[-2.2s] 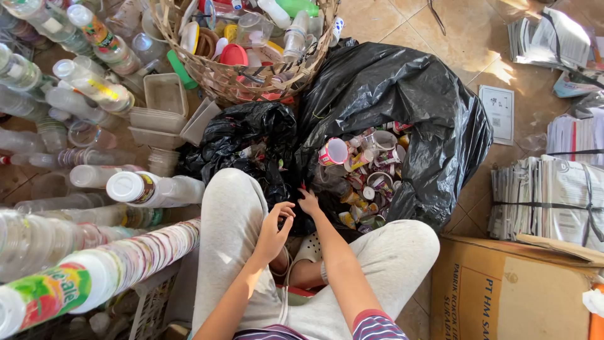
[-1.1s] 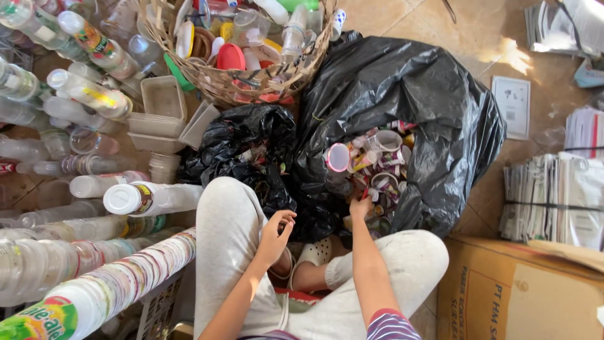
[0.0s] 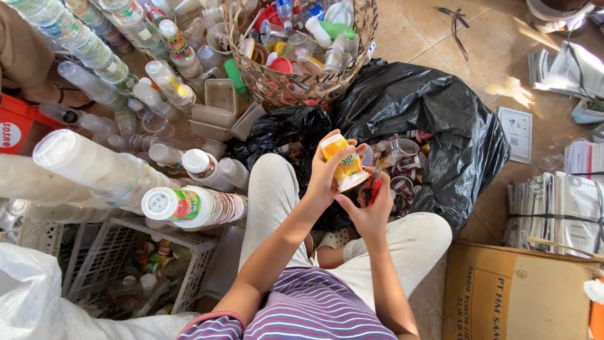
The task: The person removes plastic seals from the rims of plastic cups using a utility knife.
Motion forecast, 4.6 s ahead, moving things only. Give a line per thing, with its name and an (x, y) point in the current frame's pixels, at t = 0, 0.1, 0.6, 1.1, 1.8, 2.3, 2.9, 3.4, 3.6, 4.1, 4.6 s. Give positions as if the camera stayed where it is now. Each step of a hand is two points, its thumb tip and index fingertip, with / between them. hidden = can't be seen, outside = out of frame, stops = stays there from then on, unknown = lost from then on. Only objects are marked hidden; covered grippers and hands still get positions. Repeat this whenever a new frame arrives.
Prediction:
yellow and orange plastic cup: (343, 162) (340, 164) (332, 165) (317, 149) (319, 158) (310, 158) (311, 162) (317, 153) (310, 160) stops
red utility knife: (376, 187) (374, 188) (369, 187) (356, 206) (354, 200) (374, 196) (351, 207) (356, 212) (351, 213) (354, 213) (359, 206)
left hand: (352, 146)/(339, 132) (344, 147)/(334, 133) (322, 140)/(325, 135) (304, 127)/(311, 119) (310, 142)/(308, 130) (306, 142)/(306, 140) (296, 152)/(299, 136) (288, 144)/(298, 117) (286, 146)/(297, 141) (294, 148)/(298, 143) (305, 154)/(306, 150)
right hand: (333, 195)/(366, 170) (333, 188)/(365, 168) (325, 189)/(357, 168) (358, 204)/(343, 200) (351, 199)/(341, 189) (376, 192)/(360, 184) (349, 205)/(335, 198) (342, 208)/(337, 192) (337, 212)/(333, 193) (340, 215)/(336, 194) (340, 206)/(339, 186)

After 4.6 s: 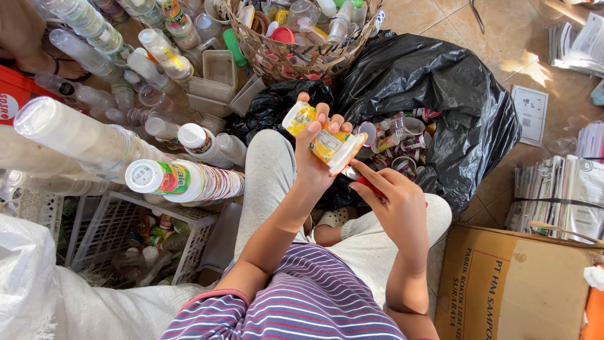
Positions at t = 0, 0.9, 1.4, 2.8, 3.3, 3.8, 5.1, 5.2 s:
yellow and orange plastic cup: (323, 137) (319, 134) (313, 136) (312, 129) (311, 133) (295, 115) (305, 129) (305, 130)
red utility knife: (371, 186) (377, 164) (371, 159) (361, 147) (357, 151) (375, 133) (344, 174) (347, 173)
left hand: (315, 126)/(317, 121) (312, 114)/(300, 102) (307, 116)/(294, 109) (291, 118)/(304, 117) (300, 122)/(302, 91) (267, 99)/(283, 98) (286, 112)/(288, 101) (286, 113)/(288, 102)
right hand: (350, 185)/(350, 163) (356, 160)/(356, 144) (349, 159)/(347, 143) (329, 146)/(341, 136) (332, 148)/(332, 147) (352, 135)/(356, 125) (329, 173)/(334, 164) (329, 170)/(334, 161)

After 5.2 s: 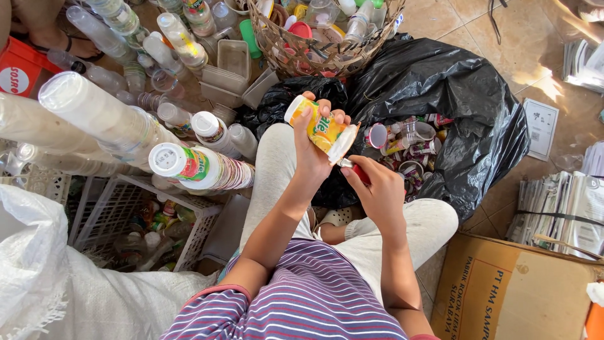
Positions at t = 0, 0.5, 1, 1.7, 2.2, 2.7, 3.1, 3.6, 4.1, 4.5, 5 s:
yellow and orange plastic cup: (322, 127) (313, 128) (322, 137) (325, 141) (325, 141) (334, 132) (306, 134) (337, 118) (334, 121) (340, 132) (337, 131)
red utility knife: (360, 174) (365, 160) (366, 160) (359, 170) (353, 168) (365, 166) (393, 137) (388, 152) (381, 173) (380, 174) (380, 163)
left hand: (305, 109)/(307, 98) (294, 108)/(295, 103) (303, 115)/(307, 112) (312, 116)/(319, 119) (307, 119)/(310, 122) (324, 106)/(324, 111) (291, 106)/(296, 115) (319, 95)/(333, 95) (327, 98)/(324, 92) (332, 116)/(328, 102) (329, 112)/(323, 110)
right hand: (342, 170)/(348, 161) (347, 156)/(361, 150) (339, 155)/(351, 153) (347, 157)/(348, 164) (342, 156)/(342, 167) (361, 153)/(362, 155) (378, 135)/(387, 138) (333, 146)/(337, 150) (376, 173)/(365, 167) (365, 176)/(367, 161) (364, 164)/(373, 150)

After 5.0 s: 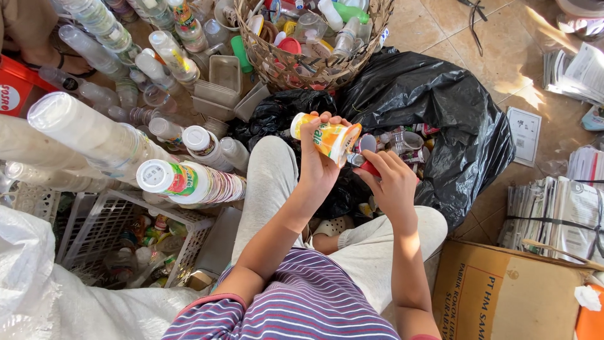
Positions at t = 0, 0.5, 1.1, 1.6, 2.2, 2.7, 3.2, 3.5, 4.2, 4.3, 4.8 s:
yellow and orange plastic cup: (326, 136) (318, 135) (310, 138) (307, 143) (307, 159) (301, 147) (299, 148) (313, 156) (311, 155) (308, 142) (318, 129)
red utility knife: (369, 166) (365, 160) (358, 158) (363, 160) (416, 146) (349, 136) (371, 172) (378, 180) (398, 144) (380, 138) (372, 136)
left hand: (317, 118)/(312, 116) (303, 118)/(308, 123) (300, 118)/(301, 128) (299, 123)/(296, 129) (299, 138)/(302, 146) (282, 120)/(292, 128) (317, 137)/(284, 122) (339, 153)/(299, 138) (326, 148)/(299, 122) (321, 135)/(296, 110) (328, 128)/(308, 105)
right hand: (353, 167)/(362, 154) (346, 160)/(362, 147) (342, 155)/(357, 148) (327, 161)/(340, 155) (393, 132)/(397, 134) (331, 140)/(335, 136) (342, 163)/(343, 157) (350, 168)/(351, 167) (374, 128)/(377, 132) (354, 131)/(358, 131) (351, 133)/(354, 130)

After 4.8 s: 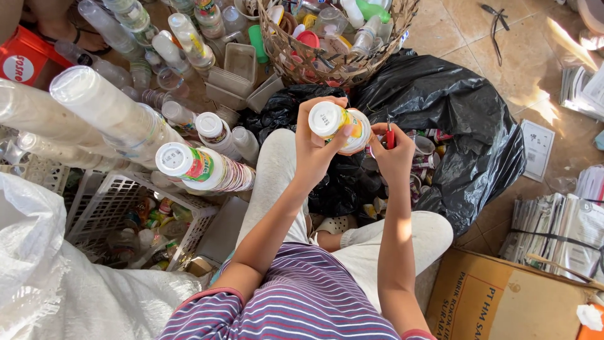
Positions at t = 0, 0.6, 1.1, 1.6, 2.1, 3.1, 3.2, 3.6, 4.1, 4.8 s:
yellow and orange plastic cup: (340, 127) (342, 146) (341, 146) (336, 143) (341, 122) (327, 137) (326, 136) (331, 141) stops
red utility knife: (389, 138) (396, 162) (403, 166) (405, 145) (393, 159) (371, 157) (371, 159) (374, 163) (375, 163) (377, 168)
left hand: (351, 126)/(332, 101) (364, 151)/(339, 130) (362, 149)/(336, 129) (345, 130)/(331, 113) (354, 119)/(338, 98) (332, 118)/(300, 120) (329, 118)/(298, 120) (343, 125)/(311, 122) (342, 129)/(310, 124) (350, 136)/(325, 122)
right hand: (368, 133)/(372, 130) (363, 157)/(367, 148) (367, 160)/(374, 152) (382, 134)/(385, 129) (380, 146)/(384, 129) (365, 161)/(380, 127) (366, 165)/(377, 133) (373, 170)/(379, 136) (376, 165)/(379, 132) (381, 173)/(384, 140)

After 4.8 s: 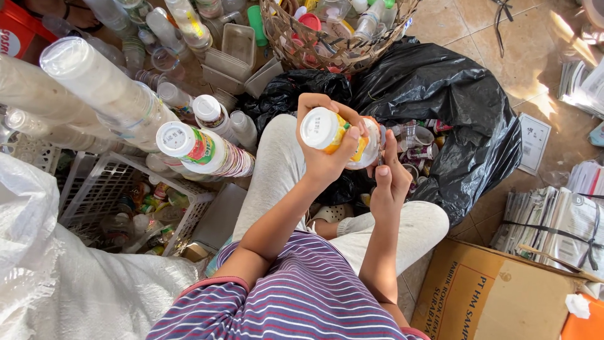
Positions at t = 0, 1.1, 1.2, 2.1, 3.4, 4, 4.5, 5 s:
yellow and orange plastic cup: (341, 136) (347, 152) (351, 155) (358, 174) (370, 209) (353, 182) (367, 153) (383, 106)
red utility knife: (380, 162) (388, 167) (387, 168) (386, 167) hidden (412, 181) (401, 152) hidden
left hand: (357, 129)/(331, 113) (370, 154)/(348, 133) (378, 162)/(359, 139) (380, 192)/(375, 175) (376, 246)/(393, 215) (359, 209)/(366, 186) (354, 173)/(370, 122) (391, 123)/(356, 82)
right hand: (385, 168)/(389, 135) (394, 172)/(393, 141) (393, 174)/(394, 144) (393, 167)/(383, 138) (399, 190)/(383, 162) (413, 196)/(384, 161) (380, 143)/(381, 139) (374, 145)/(375, 149)

